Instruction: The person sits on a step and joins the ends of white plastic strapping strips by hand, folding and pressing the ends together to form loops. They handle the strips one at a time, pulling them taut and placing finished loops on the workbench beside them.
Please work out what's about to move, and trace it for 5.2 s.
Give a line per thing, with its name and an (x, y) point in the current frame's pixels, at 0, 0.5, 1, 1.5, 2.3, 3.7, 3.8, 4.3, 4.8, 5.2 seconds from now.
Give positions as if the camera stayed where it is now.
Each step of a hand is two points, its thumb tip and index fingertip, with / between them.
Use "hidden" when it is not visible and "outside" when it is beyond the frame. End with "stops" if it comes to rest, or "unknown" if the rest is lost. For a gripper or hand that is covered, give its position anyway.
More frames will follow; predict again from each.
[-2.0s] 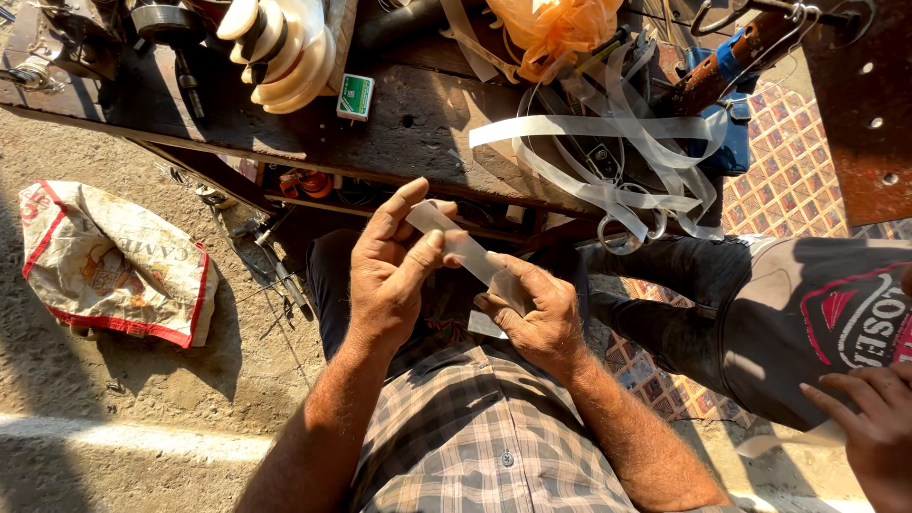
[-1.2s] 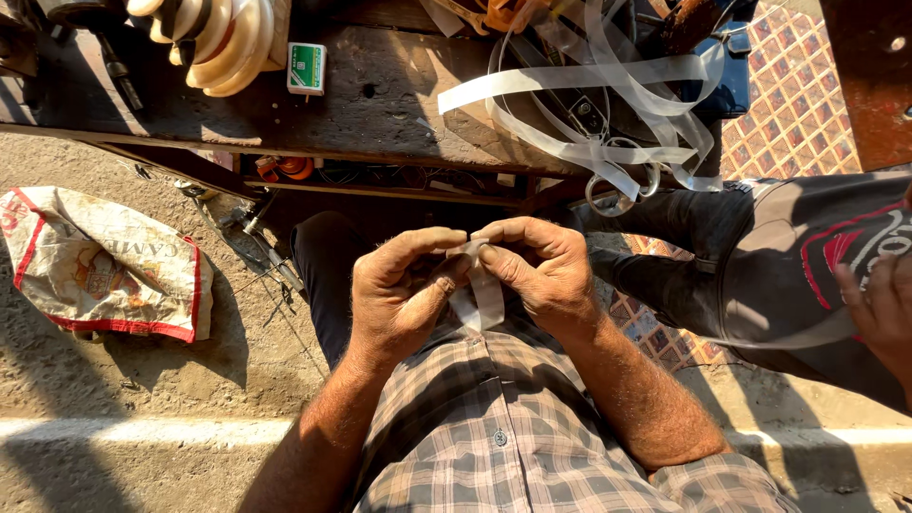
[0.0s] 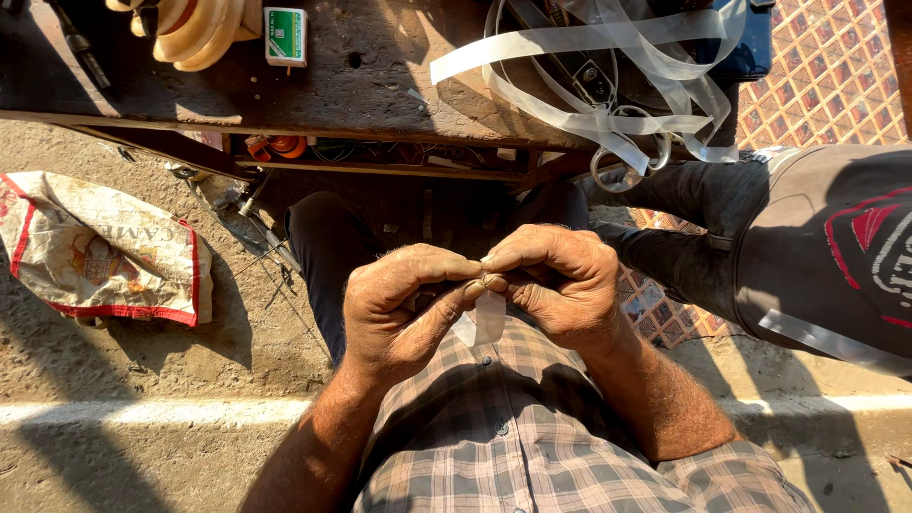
translucent white plastic strip: (486, 313) (486, 308) (447, 298) (484, 349) (469, 301) (365, 236) (373, 231) (477, 262) (471, 240) (456, 260)
left hand: (480, 291)/(477, 275) (471, 287)/(467, 273) (433, 272)/(414, 263) (464, 296)/(458, 301) (481, 296)/(458, 292) (192, 227)/(198, 225) (200, 242)/(206, 242) (390, 277)/(398, 283) (405, 249)/(401, 221) (449, 264)/(446, 240)
right hand: (497, 289)/(492, 265) (481, 291)/(483, 276) (494, 245)/(496, 240) (480, 311)/(481, 294) (476, 290)/(482, 280) (528, 265)/(523, 252) (535, 238)/(536, 230) (566, 222)/(585, 234) (493, 260)/(490, 245) (472, 283)/(468, 230)

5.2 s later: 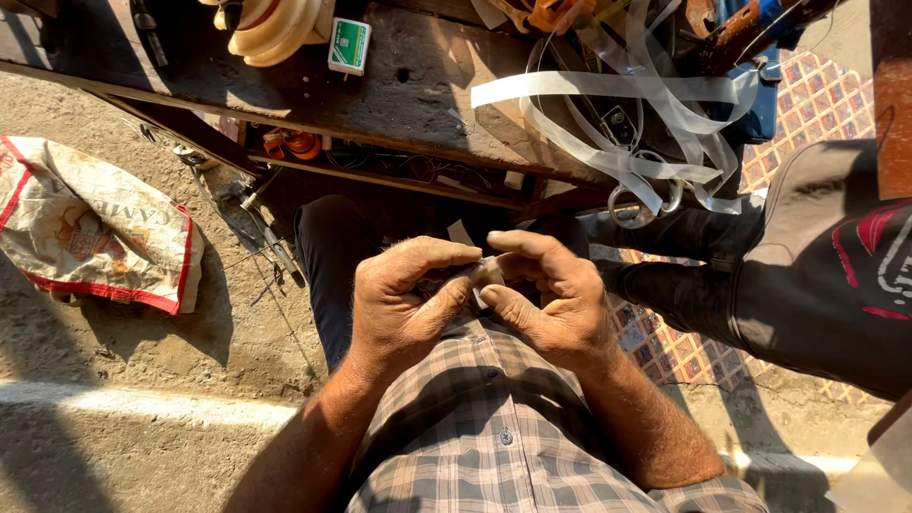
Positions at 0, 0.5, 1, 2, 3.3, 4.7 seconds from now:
translucent white plastic strip: (482, 274) (482, 316) (491, 314) (488, 305) (485, 300) (500, 366)
left hand: (476, 277)/(476, 254) (481, 301)/(482, 282) (485, 305)/(485, 286) (483, 320)/(480, 286) (484, 286)/(478, 273) (473, 326)/(472, 315)
right hand: (493, 297)/(495, 248) (500, 296)/(489, 273) (506, 298)/(499, 279) (503, 311)/(498, 291) (497, 279)/(492, 271) (490, 324)/(485, 304)

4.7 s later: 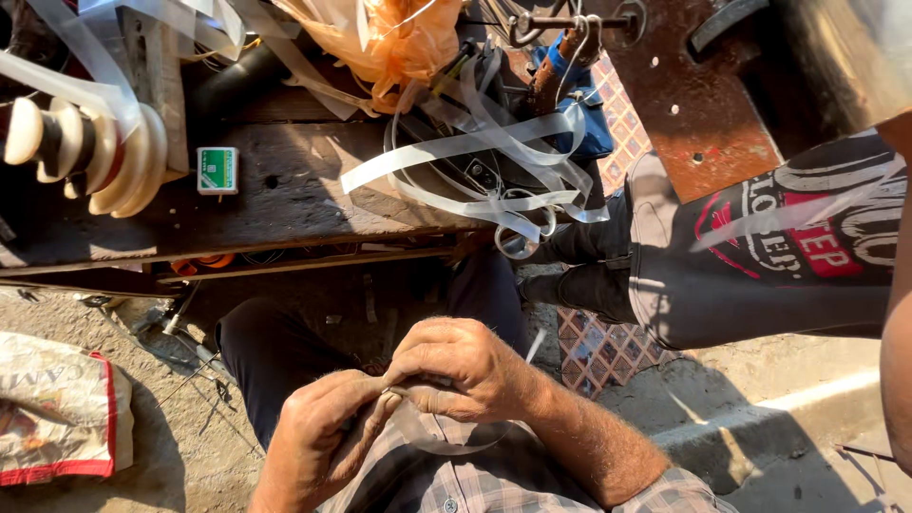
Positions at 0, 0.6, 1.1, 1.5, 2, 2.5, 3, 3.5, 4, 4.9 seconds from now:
translucent white plastic strip: (428, 435) (379, 393) (390, 336) (375, 332) (395, 275) (441, 130) hidden hidden hidden hidden
translucent white plastic strip: (296, 60) (296, 60) (296, 60) (296, 60) (296, 60) (296, 60) (297, 48) (375, 248) (437, 279) (423, 362)
left hand: (395, 401)/(391, 390) (330, 358)/(332, 349) (357, 340)/(359, 323) (301, 335)/(300, 320) (337, 281)/(339, 261) (311, 119)/(300, 96) (335, 52)/(313, 31) (380, 345)/(392, 316) (370, 308)/(363, 277) (403, 348)/(409, 331)
right hand: (404, 397)/(393, 379) (430, 308)/(424, 299) (409, 339)/(400, 315) (419, 352)/(411, 297) (430, 297)/(421, 250) (467, 146)/(461, 76) (464, 285)/(471, 257) (405, 296)/(388, 281) (420, 277)/(402, 314) (430, 333)/(417, 319)

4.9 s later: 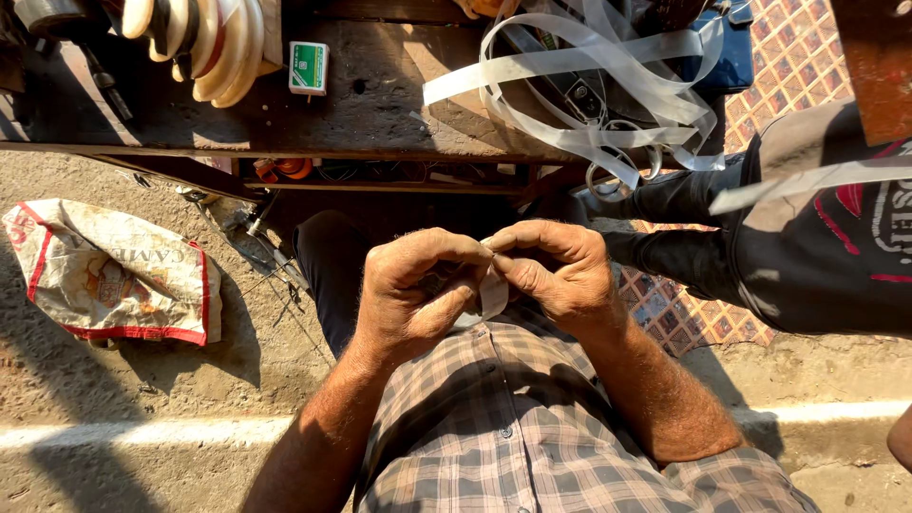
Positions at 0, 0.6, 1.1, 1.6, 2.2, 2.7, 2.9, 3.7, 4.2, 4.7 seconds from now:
translucent white plastic strip: (492, 292) (489, 308) (493, 302) (492, 301) (467, 278) (484, 302) (475, 334) (465, 309) (522, 248) (458, 250)
left hand: (476, 275)/(486, 257) (484, 293)/(477, 256) (484, 294)/(484, 276) (478, 283)/(475, 269) (461, 279)/(445, 269) (473, 276)/(483, 283) (476, 276)/(473, 275) (459, 261)/(442, 267) (512, 355)/(521, 337) (418, 229)/(391, 175)
right hand: (504, 264)/(492, 248) (504, 283)/(499, 262) (499, 291)/(499, 270) (492, 286)/(488, 274) (486, 266)/(493, 259) (498, 289)/(487, 270) (495, 294)/(485, 279) (488, 242)/(490, 236) (514, 200)/(489, 205) (482, 281)/(473, 315)

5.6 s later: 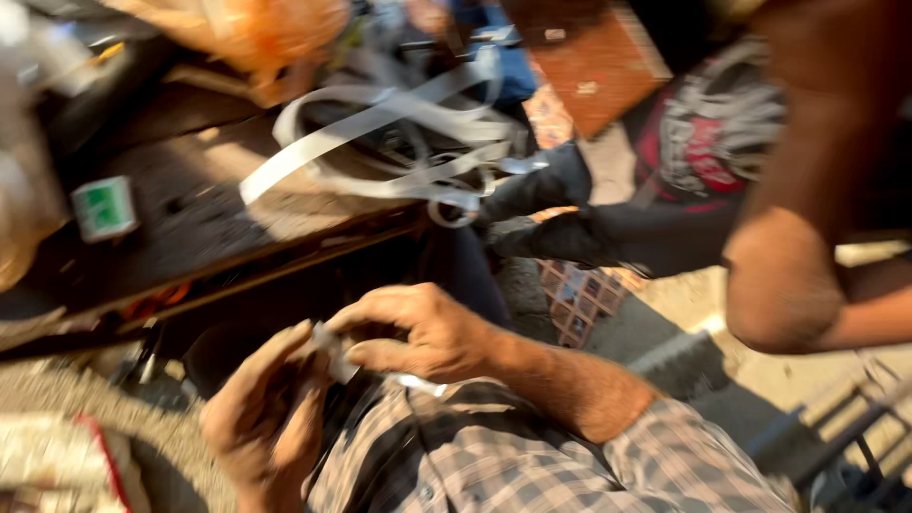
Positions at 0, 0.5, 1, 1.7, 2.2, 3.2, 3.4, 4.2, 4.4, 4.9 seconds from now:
translucent white plastic strip: (342, 359) (357, 391) (385, 378) (386, 386) (388, 389) (351, 361) (353, 361) (383, 404) (384, 382) (367, 359)
left hand: (321, 367)/(299, 329) (318, 382)/(308, 351) (357, 376)/(358, 354) (371, 378)/(354, 368) (365, 372)/(358, 346) (359, 348)/(348, 342) (358, 346)/(347, 346) (357, 376)/(356, 354) (366, 363)/(356, 349) (365, 337)/(351, 345)
right hand: (360, 360)/(339, 329) (354, 363)/(345, 358) (380, 347)/(365, 338) (388, 357)/(373, 341) (387, 362)/(374, 338) (365, 339)/(367, 324) (362, 334)/(369, 327) (387, 353)/(363, 343) (375, 352)/(356, 334) (362, 326)/(368, 320)

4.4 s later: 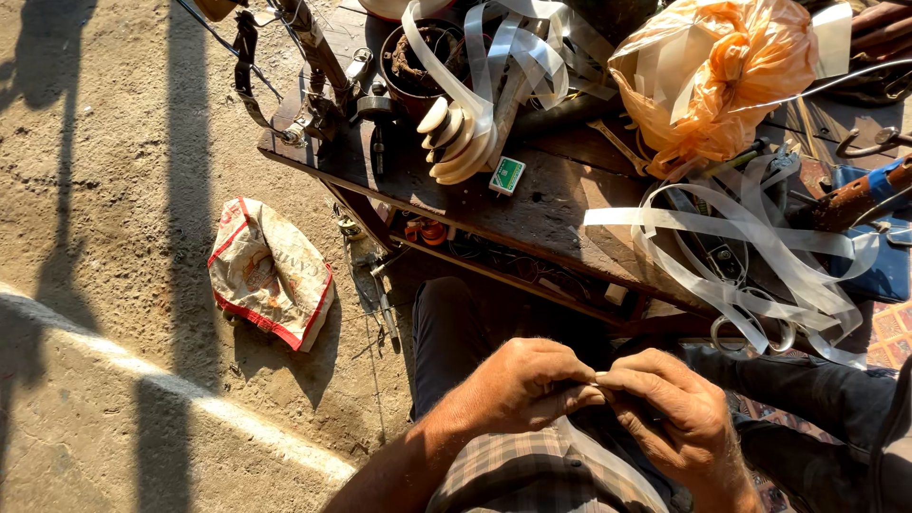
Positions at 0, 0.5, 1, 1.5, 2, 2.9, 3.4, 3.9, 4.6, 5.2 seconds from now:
translucent white plastic strip: (598, 427) (599, 400) (527, 394) (605, 326) (609, 378) (574, 335) (583, 343) (604, 361) (690, 187) (721, 196)
left hand: (599, 402)/(594, 386) (614, 384)/(599, 381) (531, 322)/(529, 311) (581, 369)/(576, 361) (595, 388)/(593, 370) (437, 308)/(441, 292) (444, 304)/(453, 298) (543, 302)/(559, 294) (506, 164)/(501, 147) (505, 46)/outside
right hand: (607, 400)/(604, 376) (615, 375)/(618, 374) (606, 353)/(602, 338) (620, 389)/(637, 356) (618, 384)/(612, 369) (726, 398)/(724, 372) (732, 371)/(742, 338) (627, 376)/(627, 361) (704, 229)/(724, 184) (623, 408)/(629, 378)

